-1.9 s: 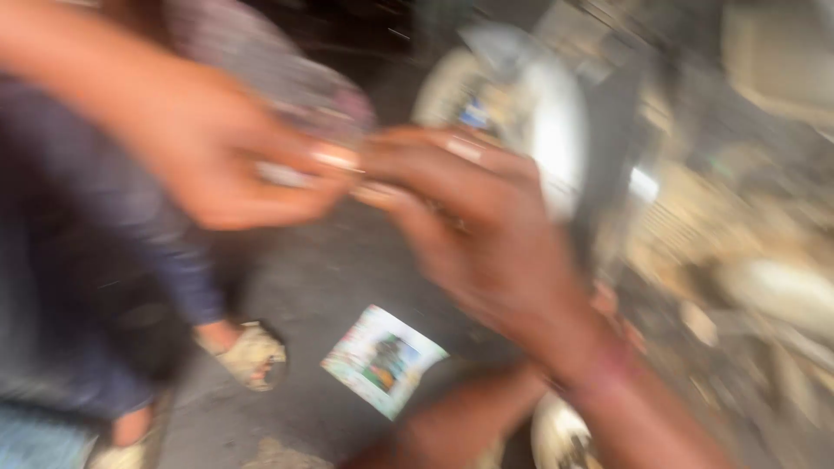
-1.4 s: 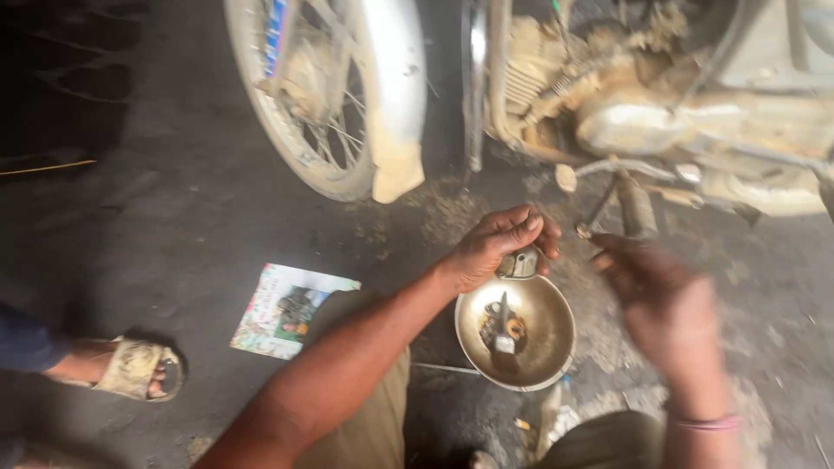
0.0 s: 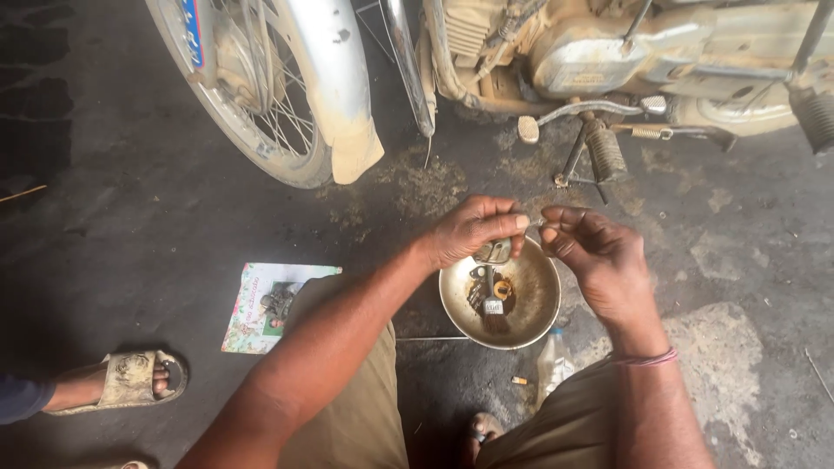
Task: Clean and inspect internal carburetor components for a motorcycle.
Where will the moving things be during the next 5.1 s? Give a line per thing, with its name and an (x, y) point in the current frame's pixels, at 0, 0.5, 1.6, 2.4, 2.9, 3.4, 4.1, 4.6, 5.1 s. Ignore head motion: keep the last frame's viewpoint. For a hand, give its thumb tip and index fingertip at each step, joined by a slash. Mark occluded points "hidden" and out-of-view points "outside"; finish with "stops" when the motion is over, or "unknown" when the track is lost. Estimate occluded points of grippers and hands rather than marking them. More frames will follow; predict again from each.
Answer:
grey metal carburetor float bowl: (493, 250) (494, 255) (497, 262) (499, 255) (490, 237) (485, 228) (483, 229) (496, 222) (483, 215)
thin cleaning wire: (536, 224) hidden hidden hidden (511, 223) (498, 224) (501, 231) hidden hidden
left hand: (527, 233)/(522, 249) (488, 191)/(520, 238) (492, 185)/(542, 233) (495, 182)/(530, 232) (472, 163)/(504, 210) (459, 159)/(499, 204) (458, 165)/(487, 200) (483, 170)/(498, 202) (454, 155)/(487, 194)
right hand: (546, 241)/(545, 220) (546, 229)/(543, 214) (511, 235)/(507, 220) (512, 228)/(509, 224) (513, 234)/(511, 216) (501, 243)/(501, 227) (508, 250)/(496, 237) (517, 242)/(507, 233) (520, 243)/(519, 234)

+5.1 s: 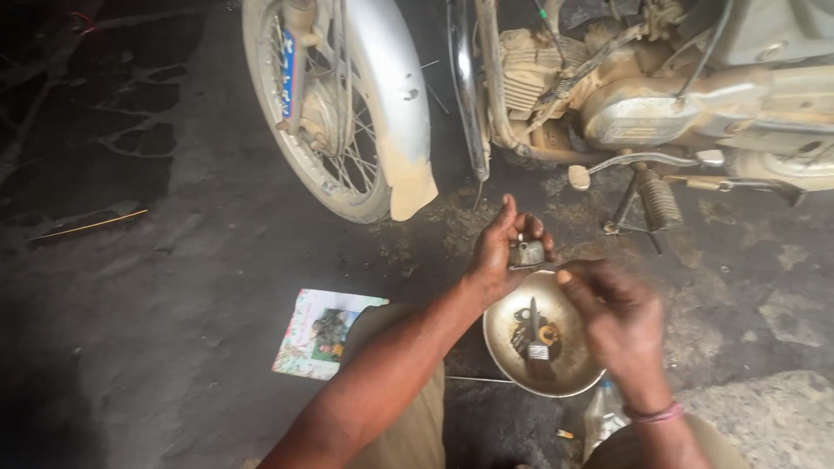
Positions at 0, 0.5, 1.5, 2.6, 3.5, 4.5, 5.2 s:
grey metal carburetor float bowl: (526, 253) (523, 256) (531, 257) (530, 274) (525, 279) (531, 273) (544, 254)
thin cleaning wire: hidden hidden hidden (553, 269) hidden hidden (570, 254)
left hand: (502, 196)/(530, 234) (501, 198)/(530, 236) (510, 207)/(537, 243) (536, 218)/(551, 268) (548, 229)/(536, 278) (540, 215)/(546, 270) (529, 214)/(570, 243)
right hand: (562, 281)/(561, 273) (541, 271)/(545, 266) (540, 274)/(539, 273) (563, 283)/(567, 272) (556, 289)/(550, 290) (554, 280)/(555, 274) (577, 258)/(578, 253)

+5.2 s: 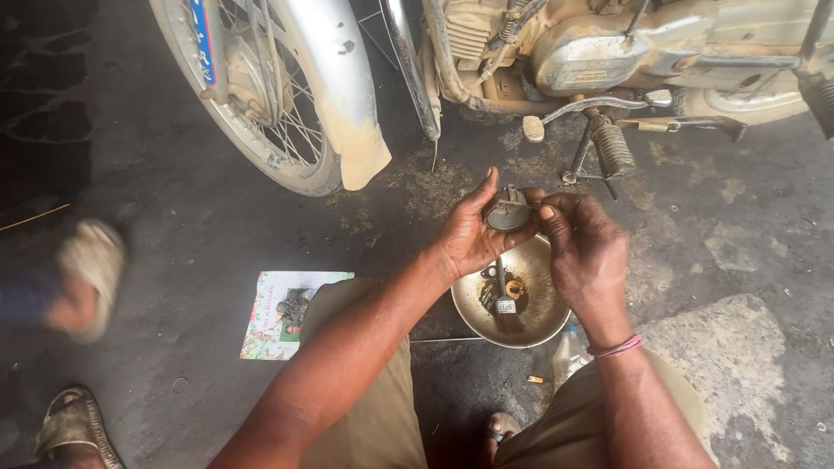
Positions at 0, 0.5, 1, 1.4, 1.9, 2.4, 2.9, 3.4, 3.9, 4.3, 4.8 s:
grey metal carburetor float bowl: (508, 210) (503, 227) (498, 239) (498, 242) (499, 241) (512, 222) (523, 224) (520, 225) (513, 228) (521, 225) (514, 221)
thin cleaning wire: (533, 207) (541, 232) hidden hidden hidden (533, 217) (540, 223) (534, 225) (533, 225) (536, 224) (532, 219)
left hand: (489, 170)/(534, 195) (491, 180)/(521, 221) (507, 191)/(521, 226) (490, 180)/(525, 236) (487, 176)/(522, 235) (512, 190)/(524, 204) (531, 199)/(534, 204) (522, 193)/(534, 203) (522, 177)/(534, 202) (521, 180)/(530, 195) (508, 172)/(511, 183)
right hand: (540, 211)/(542, 205) (563, 217)/(562, 201) (540, 228)/(537, 219) (522, 247)/(521, 229) (520, 244)/(520, 226) (548, 220)/(540, 217) (559, 222)/(549, 227) (548, 227)/(539, 230) (540, 232)/(533, 230) (539, 226)/(534, 227) (539, 220)/(537, 216)

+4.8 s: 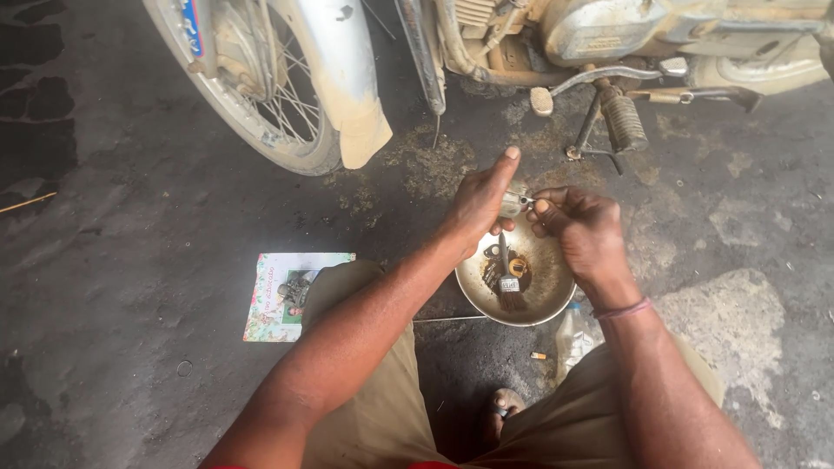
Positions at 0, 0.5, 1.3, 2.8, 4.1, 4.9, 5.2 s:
grey metal carburetor float bowl: (512, 205) (523, 204) (503, 188) (512, 206) (506, 196) (490, 184) (499, 191)
left hand: (509, 154)/(508, 166) (525, 156)/(522, 192) (496, 148)/(511, 176) (526, 168)/(508, 201) (514, 158)/(516, 186) (484, 147)/(494, 171) (495, 152)/(502, 177)

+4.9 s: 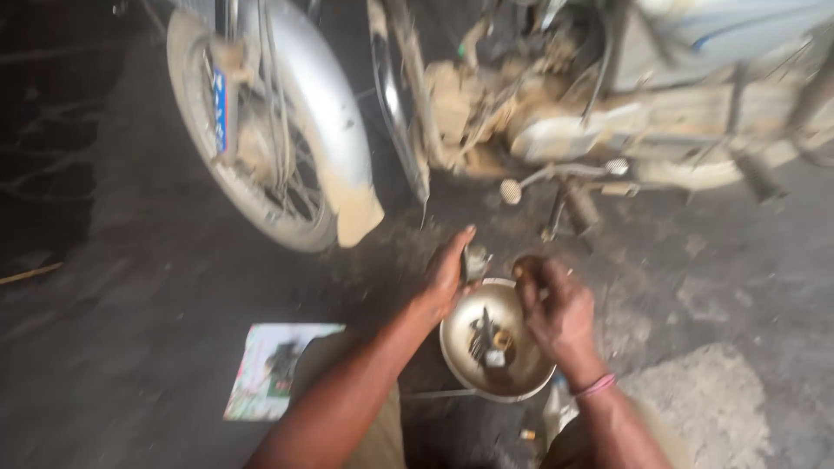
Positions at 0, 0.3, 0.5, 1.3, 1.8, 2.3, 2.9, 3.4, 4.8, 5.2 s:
grey metal carburetor float bowl: (474, 262) (482, 268) (483, 264) (487, 267) (490, 264) (485, 266) (492, 276) (479, 273) (474, 267) (477, 275)
thin cleaning wire: hidden (501, 269) (502, 267) (500, 263) (513, 268) (500, 263) (499, 271) (498, 278) (503, 271) (489, 286)
left hand: (468, 230)/(478, 250) (478, 234)/(485, 255) (477, 233)/(489, 254) (483, 235)/(494, 257) (475, 233)/(490, 251) (477, 233)/(494, 256) (496, 242)/(486, 269) (490, 241)/(490, 268) (481, 245)/(488, 259) (484, 250)/(504, 269)
right hand: (520, 274)/(522, 267) (510, 280)/(512, 271) (508, 279)/(512, 272) (504, 279)/(509, 270) (520, 274)/(524, 270) (506, 278)/(510, 271) (512, 285)/(512, 280) (510, 280)/(511, 274) (510, 276)/(511, 272) (497, 287)/(501, 283)

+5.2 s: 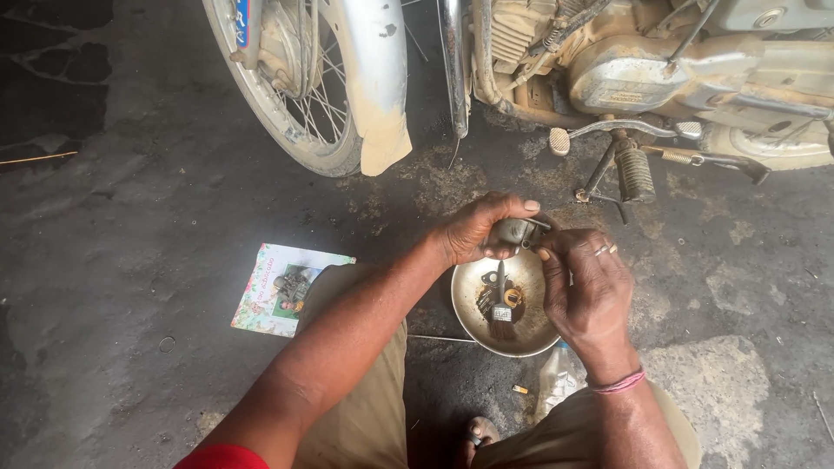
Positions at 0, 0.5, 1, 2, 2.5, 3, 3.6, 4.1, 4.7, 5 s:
grey metal carburetor float bowl: (516, 232) (515, 234) (515, 237) (515, 235) (519, 238) (515, 246) (519, 240) (516, 247) stops
thin cleaning wire: (534, 248) hidden hidden (525, 253) hidden hidden hidden (526, 266) (530, 260) hidden
left hand: (530, 204)/(547, 228) (527, 211)/(551, 233) (530, 215)/(535, 239) (531, 215)/(554, 239) (530, 217)/(555, 234) (532, 229)/(551, 244) (531, 218)/(555, 236) (534, 230)/(556, 243) (533, 222)/(557, 238) (538, 230)/(554, 245)
right hand: (542, 249)/(549, 246) (537, 256)/(540, 248) (535, 263)/(532, 243) (534, 257)/(539, 255) (537, 268)/(534, 252) (541, 272)/(535, 255) (538, 271)/(535, 257) (532, 271)/(538, 268) (541, 273)/(537, 262) (539, 287)/(533, 260)

